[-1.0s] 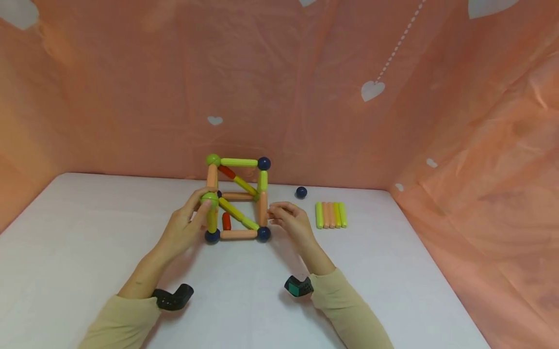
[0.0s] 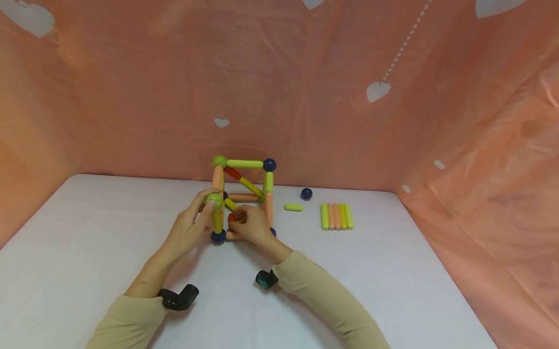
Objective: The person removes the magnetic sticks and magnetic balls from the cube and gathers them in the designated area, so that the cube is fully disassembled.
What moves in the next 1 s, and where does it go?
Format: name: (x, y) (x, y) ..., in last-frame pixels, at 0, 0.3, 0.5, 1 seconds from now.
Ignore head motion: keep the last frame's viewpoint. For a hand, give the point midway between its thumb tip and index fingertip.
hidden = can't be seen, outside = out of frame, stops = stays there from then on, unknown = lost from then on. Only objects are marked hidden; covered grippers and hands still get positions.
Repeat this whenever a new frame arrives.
short red magnetic stick: (232, 219) (233, 219) (232, 217) (248, 220)
right hand: (227, 218) (227, 220) (229, 219) (248, 221)

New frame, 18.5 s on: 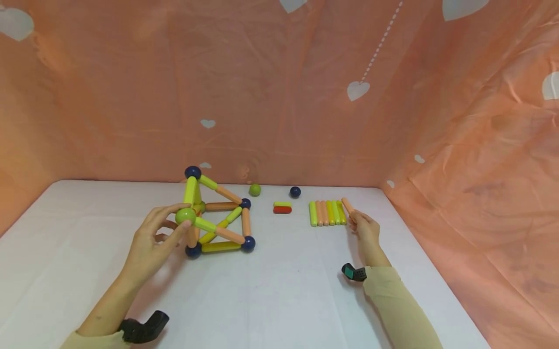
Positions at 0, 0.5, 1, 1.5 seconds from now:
right hand: (350, 212) (348, 213) (342, 209) (294, 215)

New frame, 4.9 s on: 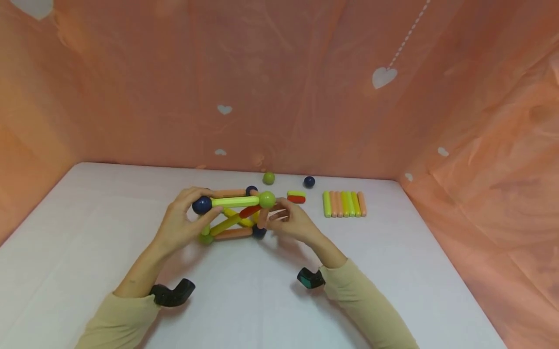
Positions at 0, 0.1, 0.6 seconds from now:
right hand: (260, 213) (262, 203) (252, 206)

